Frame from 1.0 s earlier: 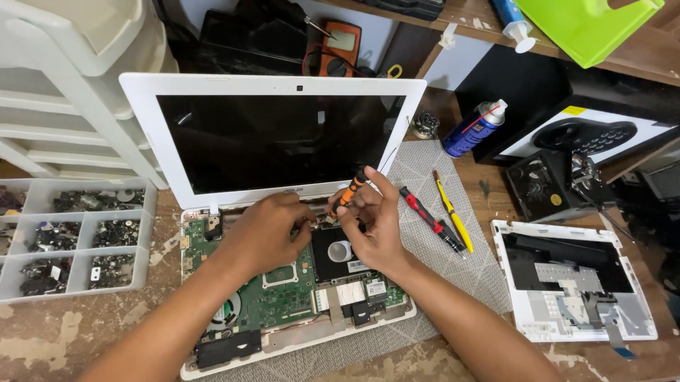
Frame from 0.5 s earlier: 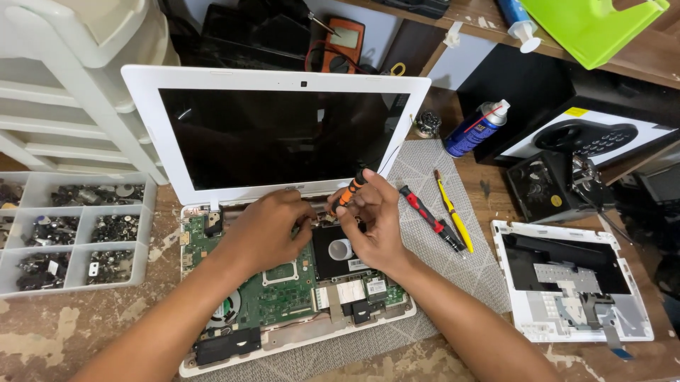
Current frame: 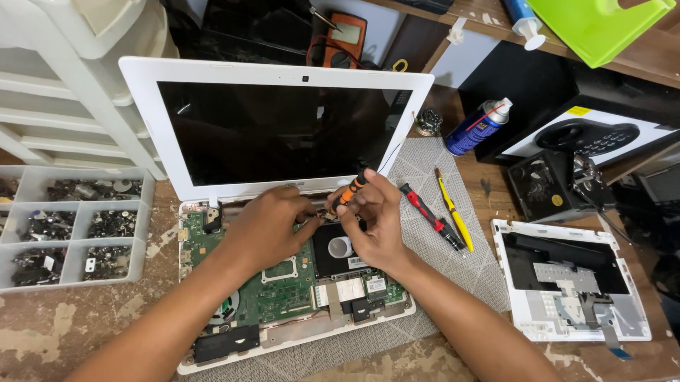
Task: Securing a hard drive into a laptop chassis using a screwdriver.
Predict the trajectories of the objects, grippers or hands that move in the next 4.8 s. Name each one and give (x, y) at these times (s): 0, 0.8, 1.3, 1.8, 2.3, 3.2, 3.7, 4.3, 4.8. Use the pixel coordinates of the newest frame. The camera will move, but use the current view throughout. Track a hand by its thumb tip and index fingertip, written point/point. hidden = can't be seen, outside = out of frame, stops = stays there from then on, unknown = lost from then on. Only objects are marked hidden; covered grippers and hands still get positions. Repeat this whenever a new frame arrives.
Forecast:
orange and black screwdriver: (347, 194) (348, 196) (347, 199) (346, 201) (347, 198) (359, 189) (369, 177) (371, 177) (362, 189)
left hand: (313, 223)/(312, 217) (315, 224)/(314, 217) (316, 224)/(313, 217) (313, 224)/(315, 214) (314, 223)/(316, 214) (313, 224)/(315, 218) (317, 218)/(323, 213) (323, 218)/(327, 217) (314, 227)/(320, 216)
right hand: (343, 208)/(368, 167) (342, 209)/(368, 170) (344, 210)/(369, 172) (342, 213)/(366, 175) (343, 211)/(366, 175) (351, 199)/(389, 161) (370, 182)/(410, 146) (367, 185)/(414, 147) (353, 198)/(398, 164)

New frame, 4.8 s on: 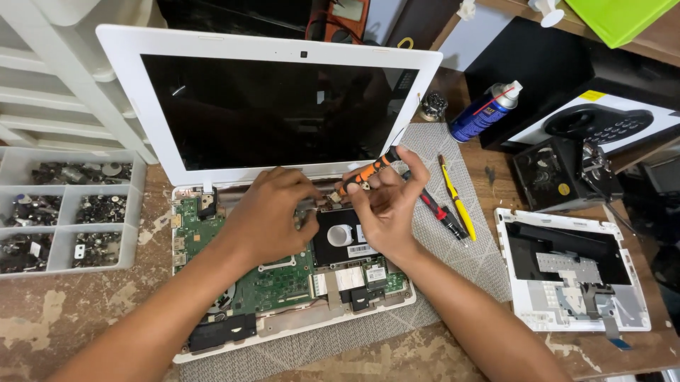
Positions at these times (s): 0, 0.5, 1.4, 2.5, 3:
orange and black screwdriver: (363, 175) (370, 168) (367, 172) (355, 184) (349, 188)
left hand: (314, 214)/(320, 203) (323, 217)/(325, 210) (319, 218)/(323, 200) (316, 223)/(320, 213) (323, 228)/(320, 216)
right hand: (354, 185)/(402, 149) (365, 177)/(409, 141) (356, 182)/(402, 145) (343, 198)/(377, 163) (336, 203)/(367, 175)

